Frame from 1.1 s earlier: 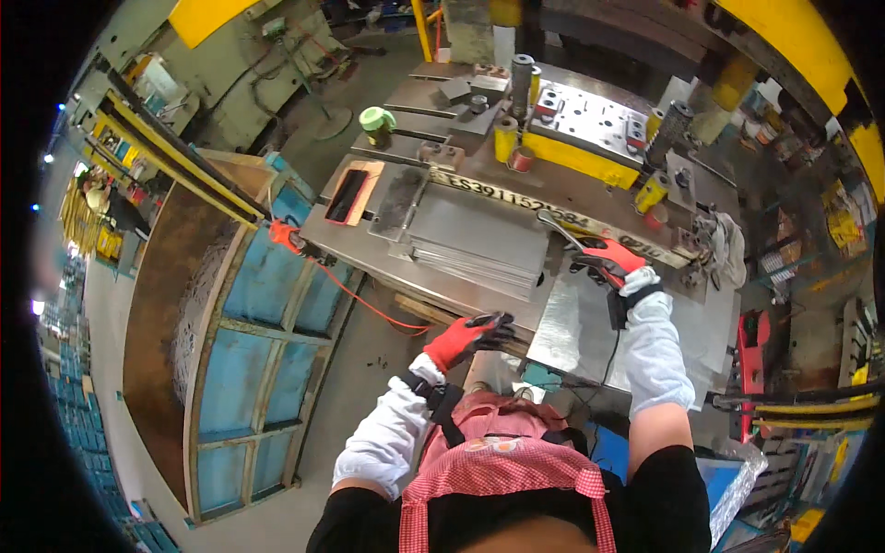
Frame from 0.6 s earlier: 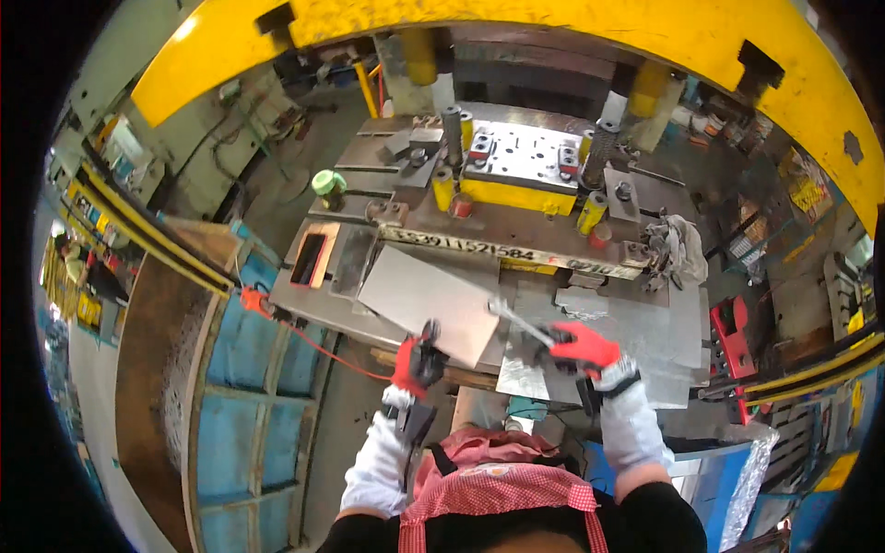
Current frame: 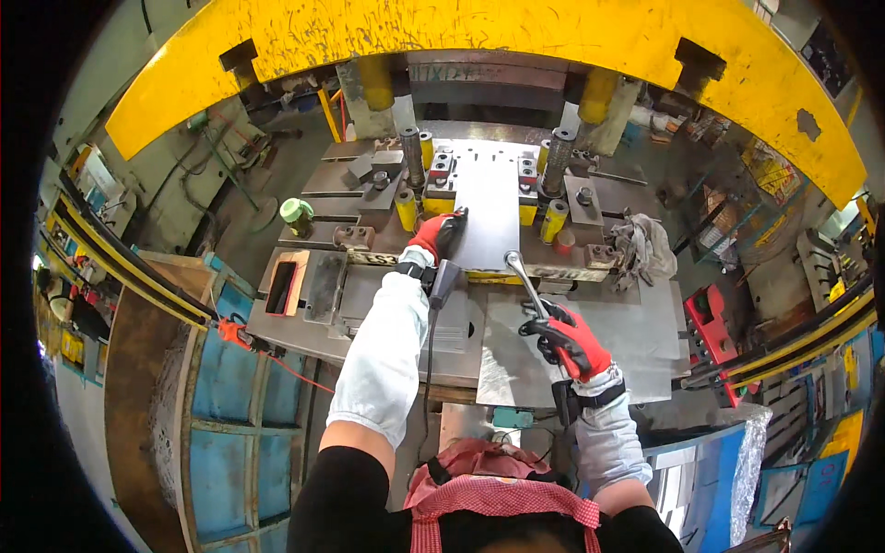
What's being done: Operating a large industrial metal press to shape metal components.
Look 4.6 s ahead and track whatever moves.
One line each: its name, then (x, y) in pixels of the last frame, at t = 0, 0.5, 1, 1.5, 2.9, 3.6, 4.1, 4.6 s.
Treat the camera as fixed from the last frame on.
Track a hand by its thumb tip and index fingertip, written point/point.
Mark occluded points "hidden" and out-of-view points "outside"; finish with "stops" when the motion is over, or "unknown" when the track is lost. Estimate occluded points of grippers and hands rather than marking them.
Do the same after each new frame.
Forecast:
rectangular metal sheet: (485, 212) (463, 203) (466, 204) (465, 205) hidden (465, 202) (464, 209) (461, 220)
metal pickup tool with round tip: (534, 297) (520, 285) (553, 292) (613, 357) (620, 353) (615, 351) (505, 209) (524, 216)
left hand: (424, 222)/(431, 221) (447, 239)/(460, 238) (445, 236)/(461, 235) (444, 235)/(460, 234) (464, 243)/(459, 241) (447, 234)/(455, 237) (443, 242)/(455, 248) (439, 255)/(454, 254)
right hand: (523, 324)/(512, 321) (533, 307)/(525, 304) (550, 323)/(547, 301) (608, 355)/(603, 360) (608, 355)/(605, 360) (606, 355)/(601, 360) (505, 225)/(501, 224) (530, 250)/(516, 231)

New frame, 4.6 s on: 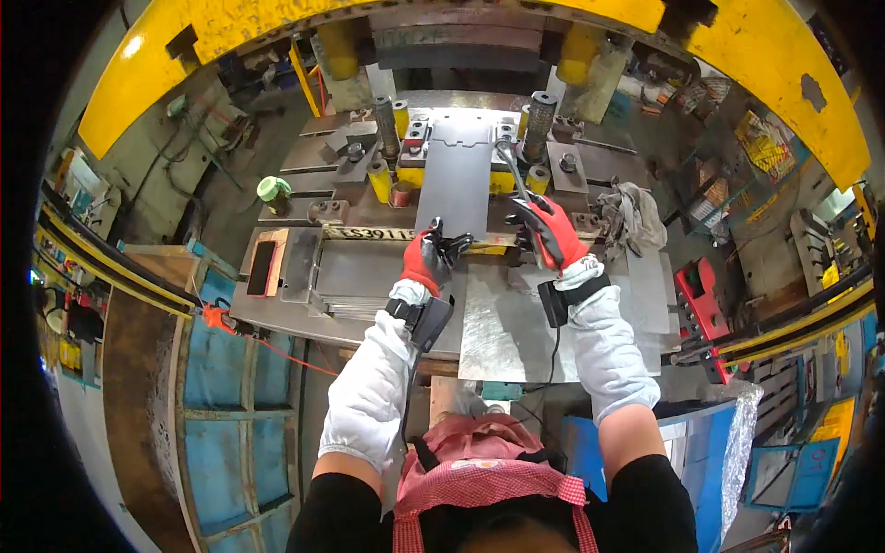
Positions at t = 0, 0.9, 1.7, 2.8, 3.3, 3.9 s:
rectangular metal sheet: (456, 187) (465, 176) (470, 150) stops
metal pickup tool with round tip: (520, 184) (558, 304) (605, 326) stops
left hand: (433, 221)/(448, 221) (436, 208)/(448, 206) (416, 213)/(428, 209) (359, 350)/(351, 328) stops
right hand: (526, 218)/(512, 199) (555, 319)/(548, 314) (596, 331)/(590, 328) stops

